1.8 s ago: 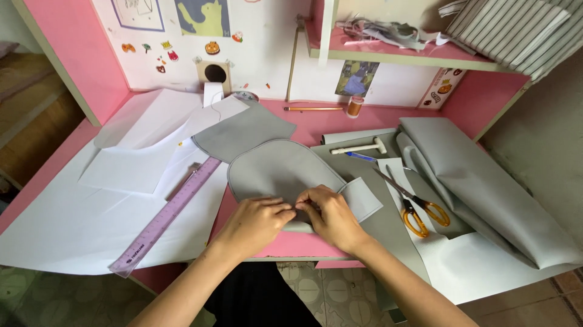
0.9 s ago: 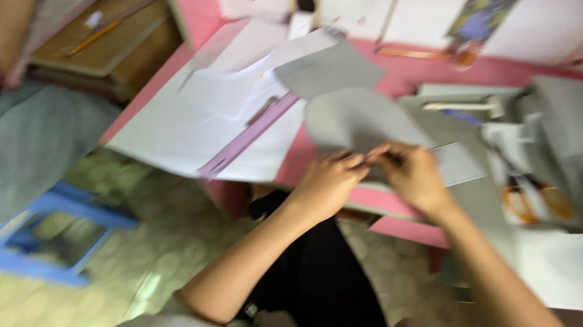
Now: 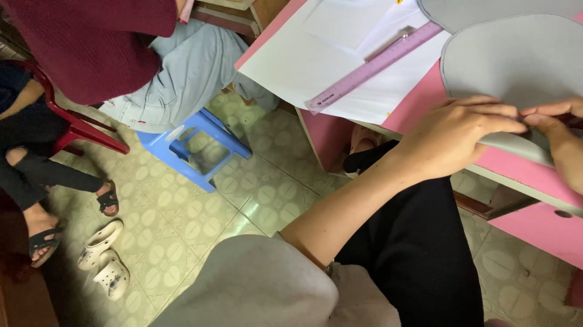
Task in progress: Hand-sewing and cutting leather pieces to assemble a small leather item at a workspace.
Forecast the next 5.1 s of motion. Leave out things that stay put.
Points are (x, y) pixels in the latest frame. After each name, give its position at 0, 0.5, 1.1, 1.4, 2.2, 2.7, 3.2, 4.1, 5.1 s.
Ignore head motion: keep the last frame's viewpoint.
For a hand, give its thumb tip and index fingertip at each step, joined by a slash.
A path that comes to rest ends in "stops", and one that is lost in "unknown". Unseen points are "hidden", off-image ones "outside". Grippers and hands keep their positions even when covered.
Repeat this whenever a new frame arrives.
rounded gray leather panel with sewn strip: (519, 77) (547, 81) (562, 87) (567, 89) (560, 86) (559, 81) (554, 81) (568, 91) (577, 97)
left hand: (470, 131)/(524, 127) (475, 134)/(526, 127) (494, 149)/(525, 132) (520, 120)/(519, 135) (521, 139)/(549, 113) (524, 137)/(545, 109) (525, 137)/(545, 110) (524, 138)/(550, 121) outside/(575, 56)
right hand: (534, 113)/(526, 117) (545, 105)/(545, 103) outside outside outside outside outside outside outside

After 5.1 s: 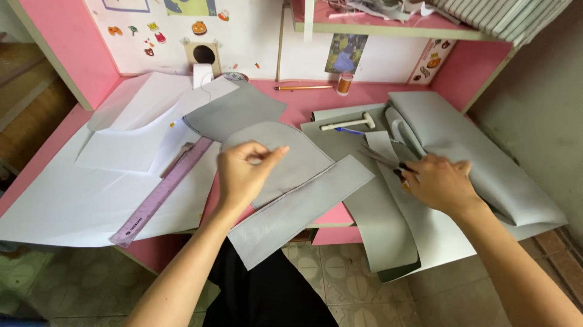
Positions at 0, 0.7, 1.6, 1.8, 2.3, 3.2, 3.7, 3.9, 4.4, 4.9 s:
rounded gray leather panel with sewn strip: (287, 177) (281, 177) (300, 189) (300, 189) (300, 189) (284, 171) (286, 169) (288, 157) stops
sewing needle with thread: hidden hidden (299, 149) (311, 141) hidden hidden (396, 121) (384, 115) (358, 128) (332, 149)
left hand: (283, 151)/(275, 158) (220, 127)/(220, 116) (290, 139)/(287, 121) (316, 146)/(313, 129) (287, 186)/(294, 169) (285, 218)/(288, 199) (284, 213)/(288, 196) (289, 187)/(290, 171) (331, 176)/(337, 188) (266, 189)/(274, 174)
right hand: (407, 174)/(407, 169) (300, 181)/(293, 165) (311, 157)/(296, 152) (322, 147)/(309, 138) (413, 119)/(420, 100) (451, 137)/(444, 112) (411, 116)/(400, 120) (394, 128)/(385, 115) (358, 135)/(355, 136) (334, 145)/(326, 128)

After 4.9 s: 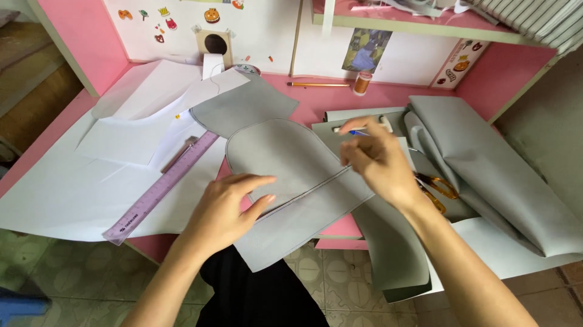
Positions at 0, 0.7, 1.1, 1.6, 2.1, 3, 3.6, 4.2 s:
rounded gray leather panel with sewn strip: (291, 180) (282, 181) (282, 181) (280, 181) (296, 158) (279, 165) stops
sewing needle with thread: (344, 156) (294, 193) (292, 195) (290, 197) hidden hidden hidden hidden
left hand: (268, 195)/(278, 179) (264, 225)/(235, 230) (241, 231)/(228, 233) (242, 240)/(228, 226) (294, 163)/(280, 160) (248, 205)/(269, 206) (264, 209)/(261, 214) (262, 204)/(258, 209)
right hand: (347, 152)/(339, 132) (296, 188)/(290, 194) (295, 189)/(289, 195) (293, 191)/(288, 196) (315, 199)/(317, 204) (324, 193)/(323, 195) (321, 204)/(319, 206) (320, 207)/(317, 209)

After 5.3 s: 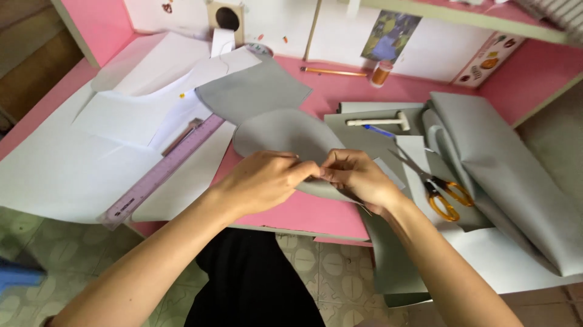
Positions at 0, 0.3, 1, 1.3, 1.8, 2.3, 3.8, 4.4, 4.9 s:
rounded gray leather panel with sewn strip: (296, 145) (354, 181) (336, 212) (322, 222) (321, 221) (315, 217) (331, 215) stops
orange-handled scissors: (428, 180) (428, 180) (428, 180) (428, 180) (428, 180) (428, 180) (374, 196) (362, 196) (382, 189)
sewing needle with thread: hidden hidden hidden hidden hidden hidden (311, 168) (309, 173) (349, 134)
left hand: (294, 175)/(315, 167) (323, 172)/(316, 181) (334, 182)/(302, 157) (316, 182)/(299, 168) (304, 183)/(285, 170) (303, 181)/(282, 160) (305, 185)/(281, 158) (305, 183)/(282, 161) (304, 190)/(281, 158)
right hand: (322, 177)/(322, 178) (353, 166)/(335, 170) (369, 174)/(365, 163) (316, 173)/(316, 173) (313, 178)/(309, 179) (314, 178)/(312, 178) (395, 215)/(374, 192) (383, 210)/(364, 190) (396, 210)/(378, 185)

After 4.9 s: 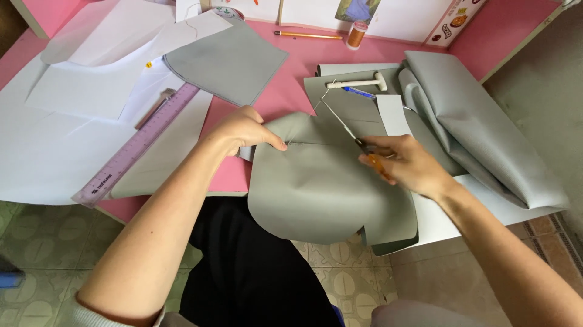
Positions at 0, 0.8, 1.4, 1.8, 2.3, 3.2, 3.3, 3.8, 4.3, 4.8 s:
rounded gray leather panel with sewn strip: (314, 174) (317, 177) (303, 174) (301, 171) (301, 171) (312, 183) (312, 183) (324, 168) (338, 87) (300, 123)
orange-handled scissors: (361, 144) (359, 154) (399, 138) stops
sewing needle with thread: (326, 92) (285, 90) (277, 86) (193, 88) (173, 84) (316, 125) (321, 109) (402, 91) (370, 98) (321, 110)
left hand: (285, 151)/(259, 124) (293, 99)/(296, 99) (280, 93)/(288, 102) (186, 89)/(196, 91) (166, 97)/(176, 100) (323, 144)/(328, 71) (335, 145)/(330, 62) (292, 163)/(286, 106) (298, 50)/(285, 42) (280, 180)/(275, 165)
right hand: (375, 162)/(357, 141) (371, 175)/(360, 135) (312, 168)/(307, 136) (306, 171)/(302, 137) (308, 171)/(302, 137) (313, 129)/(308, 123) (342, 109)/(334, 106) (415, 95)/(411, 92) (505, 10)/outside (331, 109)/(320, 110)

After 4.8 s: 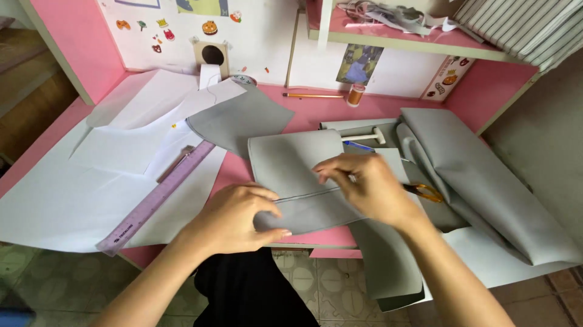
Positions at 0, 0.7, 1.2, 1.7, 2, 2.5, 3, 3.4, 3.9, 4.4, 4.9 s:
rounded gray leather panel with sewn strip: (299, 182) (293, 179) (294, 177) (293, 176) (294, 173) (296, 162) (296, 168) (297, 170) (294, 169) (297, 158) (298, 168)
sewing needle with thread: (316, 172) (295, 189) (293, 192) (292, 192) (290, 192) hidden hidden hidden hidden hidden hidden
left hand: (281, 233)/(277, 218) (273, 216)/(263, 204) (267, 209)/(262, 205) (265, 208)/(262, 205) (270, 195)/(268, 200) (284, 188)/(289, 176) (280, 194)/(279, 201) (279, 194)/(276, 202) (278, 192)/(276, 199) (289, 186)/(319, 184) (277, 192)/(281, 197)
right hand: (324, 171)/(315, 172) (298, 182)/(292, 184) (295, 184)/(290, 188) (294, 185)/(289, 189) (294, 185)/(289, 190) (301, 188)/(298, 191) (306, 191)/(302, 195) (306, 195)/(300, 199) (303, 195)/(296, 202) (302, 193)/(293, 201) (294, 192)/(288, 192)

